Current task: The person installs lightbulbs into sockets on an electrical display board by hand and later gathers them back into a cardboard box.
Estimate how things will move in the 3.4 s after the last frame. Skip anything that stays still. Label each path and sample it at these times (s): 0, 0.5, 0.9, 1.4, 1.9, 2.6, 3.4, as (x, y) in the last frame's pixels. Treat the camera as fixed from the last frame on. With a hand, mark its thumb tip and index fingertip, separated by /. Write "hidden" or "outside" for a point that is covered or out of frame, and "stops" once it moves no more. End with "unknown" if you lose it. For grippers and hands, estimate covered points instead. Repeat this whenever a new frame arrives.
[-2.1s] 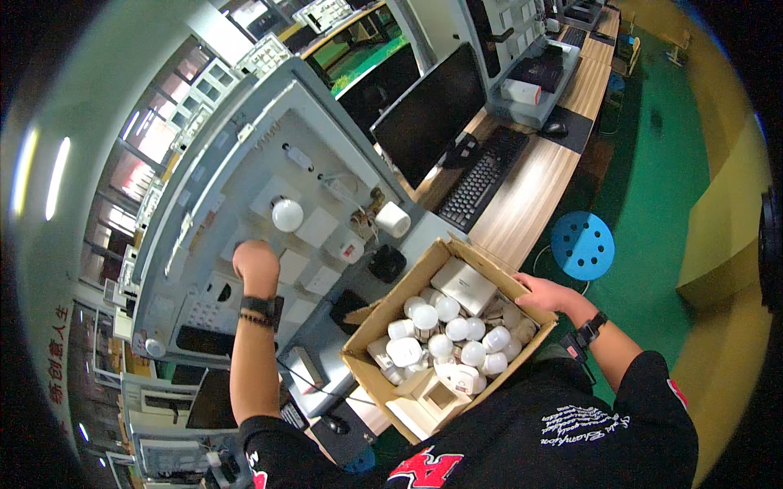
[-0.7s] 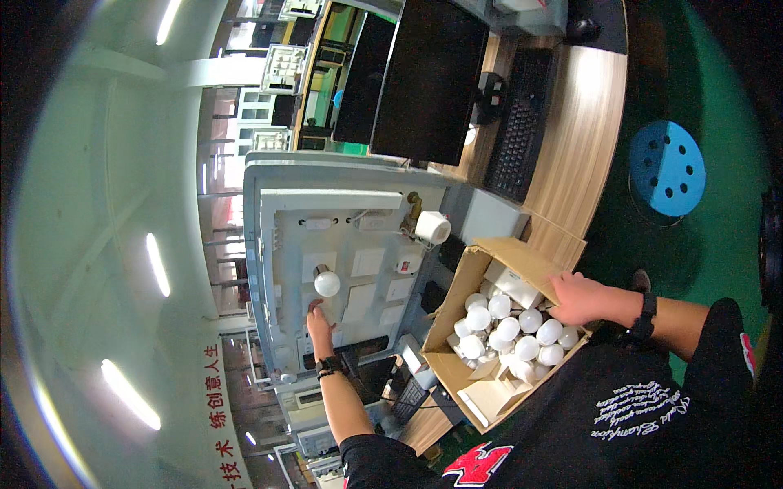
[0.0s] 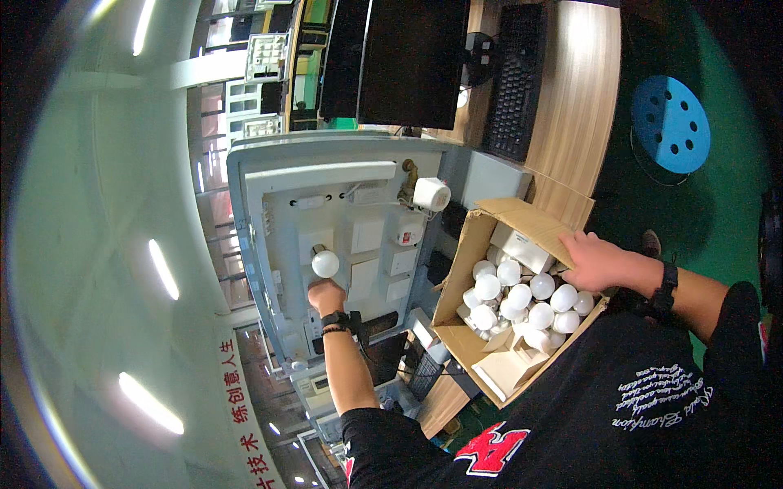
small white lightbulb: hidden (321, 285) (374, 287) (486, 312) hidden hidden hidden
left hand: (333, 287)/(328, 286) (326, 280)/(327, 276) (361, 284)/(362, 270) (491, 318)/(496, 295) (338, 257)/(328, 246) (332, 253)/(329, 247) (322, 256)/(322, 248)

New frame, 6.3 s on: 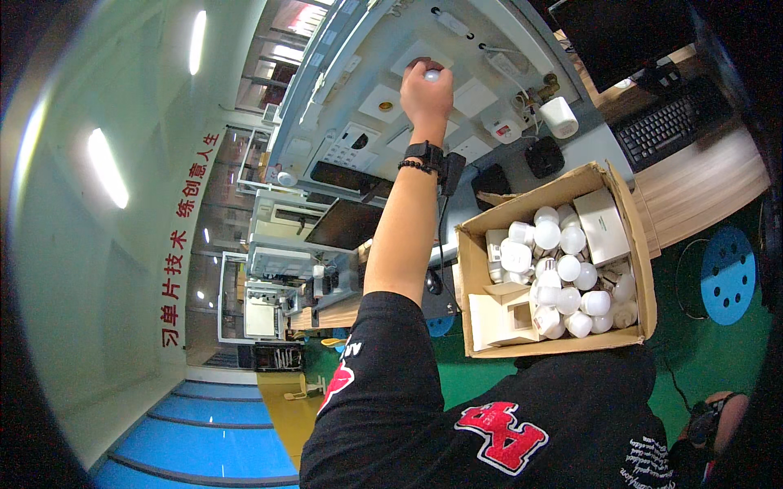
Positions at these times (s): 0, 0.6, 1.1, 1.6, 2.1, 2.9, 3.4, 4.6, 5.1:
cardboard box of lightbulbs: (557, 263) (557, 263) (557, 263) (571, 261) (575, 258) (588, 269) (588, 269) (597, 271) (641, 278)
round white lightbulb: (431, 75) (432, 79) (430, 78) (442, 76) (441, 76) (443, 76) (438, 73) (466, 73) (455, 76)
left hand: (443, 71)/(439, 69) (445, 75)/(437, 72) (446, 74)/(440, 71) (451, 65)/(445, 59) (426, 61)/(422, 60) (459, 78)/(455, 72) (454, 78)/(448, 73) (475, 76)/(467, 69) (472, 76)/(463, 67)

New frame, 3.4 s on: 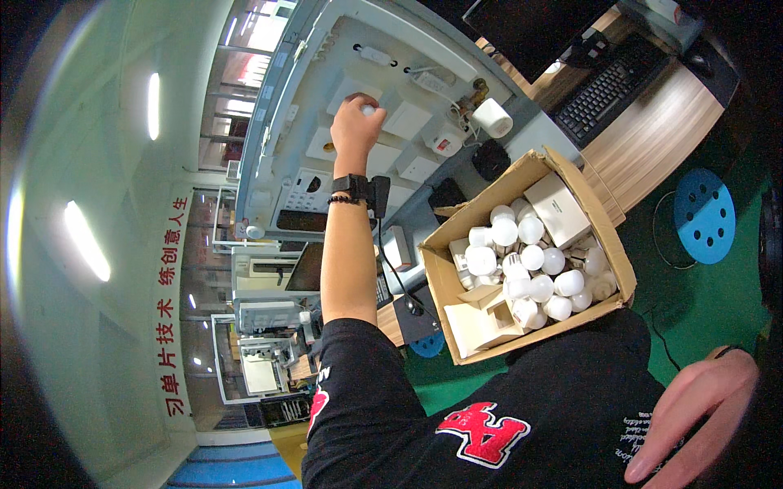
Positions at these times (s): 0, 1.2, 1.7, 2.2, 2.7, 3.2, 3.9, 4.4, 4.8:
cardboard box of lightbulbs: (527, 259) (561, 259) (593, 255) (543, 257) (535, 253) (529, 261) (537, 254) (528, 255) (528, 255)
round white lightbulb: (366, 110) (394, 103) (386, 108) (382, 106) (373, 115) (377, 110) (442, 151) (517, 245) hidden
left hand: (381, 111)/(375, 107) (403, 104)/(396, 98) (401, 103)/(393, 97) (388, 100)/(383, 95) (352, 113)/(358, 105) (389, 113)/(384, 106) (437, 149)/(437, 135) (518, 249)/(522, 231) (446, 157)/(433, 132)

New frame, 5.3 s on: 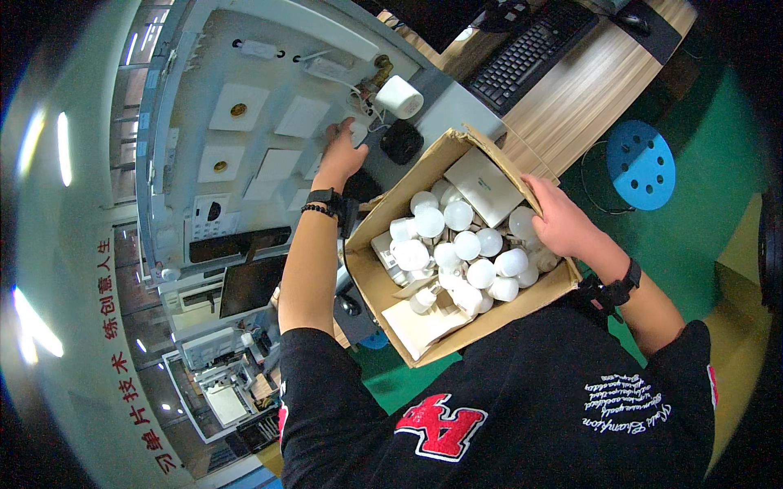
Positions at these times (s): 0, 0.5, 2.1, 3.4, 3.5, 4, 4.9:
cardboard box of lightbulbs: (460, 244) (454, 231) (463, 263) (707, 264) (700, 274) (751, 217) hidden
white plug-in device with red label: (355, 131) (356, 122) (710, 129) stops
left hand: (361, 145)/(349, 119) (350, 128)/(352, 111) (386, 299)/(386, 306) (629, 270)/(621, 267) (638, 250)/(626, 253) (728, 158)/(721, 156) unknown
right hand: (538, 214)/(529, 177) (533, 205)/(521, 168) (549, 238)/(554, 236) (733, 319)/(728, 325) (725, 324)/(719, 330) (760, 285)/(754, 295) unknown

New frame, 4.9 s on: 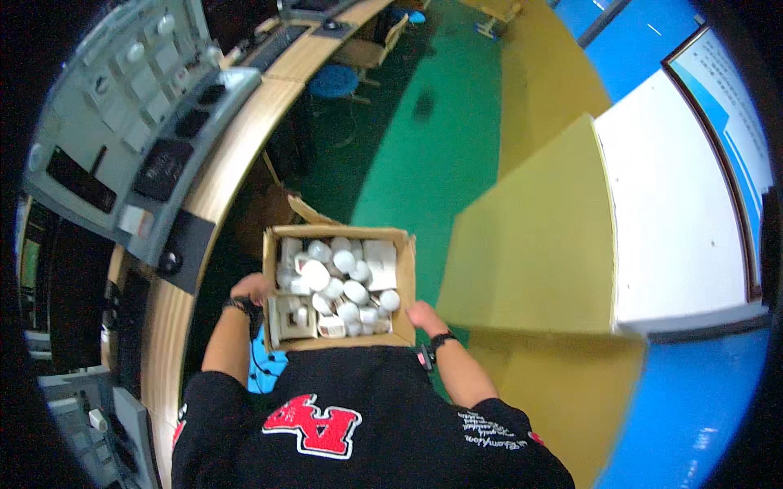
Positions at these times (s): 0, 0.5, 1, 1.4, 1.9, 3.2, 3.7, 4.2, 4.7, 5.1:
cardboard box of lightbulbs: (339, 287) (327, 227) (277, 165) (270, 146) (253, 133) stops
left hand: (275, 284)/(272, 293) (255, 271)/(252, 277) (219, 221)/(220, 233) (214, 202)/(213, 210) (208, 205)/(208, 210) (147, 51)/(143, 42) (145, 56)/(144, 56) (146, 58)/(149, 57) (153, 59)/(152, 58) (142, 57)/(143, 54)
right hand: (409, 307)/(413, 309) (406, 220)/(419, 226) (350, 142)/(364, 147) (329, 111)/(343, 112) (297, 85)/(307, 86) (295, 76)/(301, 80) stops

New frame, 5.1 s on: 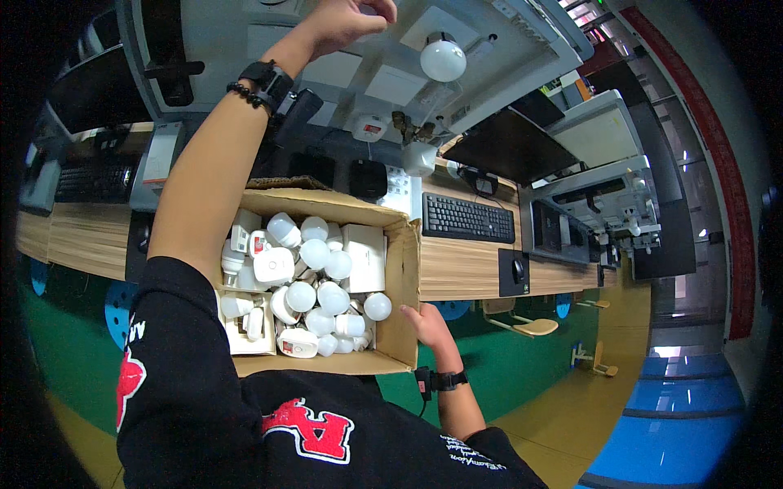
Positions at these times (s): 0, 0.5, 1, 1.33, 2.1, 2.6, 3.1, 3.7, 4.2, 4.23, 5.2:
small white lightbulb: (367, 12) (370, 12) (374, 12) (376, 11) hidden hidden hidden (365, 18) (370, 7) (370, 8) (358, 26)
left hand: (382, 26)/(391, 23) (369, 38)/(373, 39) (373, 37)/(375, 38) (378, 10)/(384, 16) (372, 42)/(378, 44) (375, 38)/(380, 40) (370, 41)/(378, 45) (371, 5)/(380, 4) (357, 37)/(363, 37) (351, 37)/(359, 38) (341, 17)/(346, 19)
right hand: (403, 309)/(404, 309) (403, 309)/(407, 311) (402, 308)/(406, 316) (402, 304)/(405, 312) (408, 313)/(418, 327) (406, 310)/(416, 324) stops

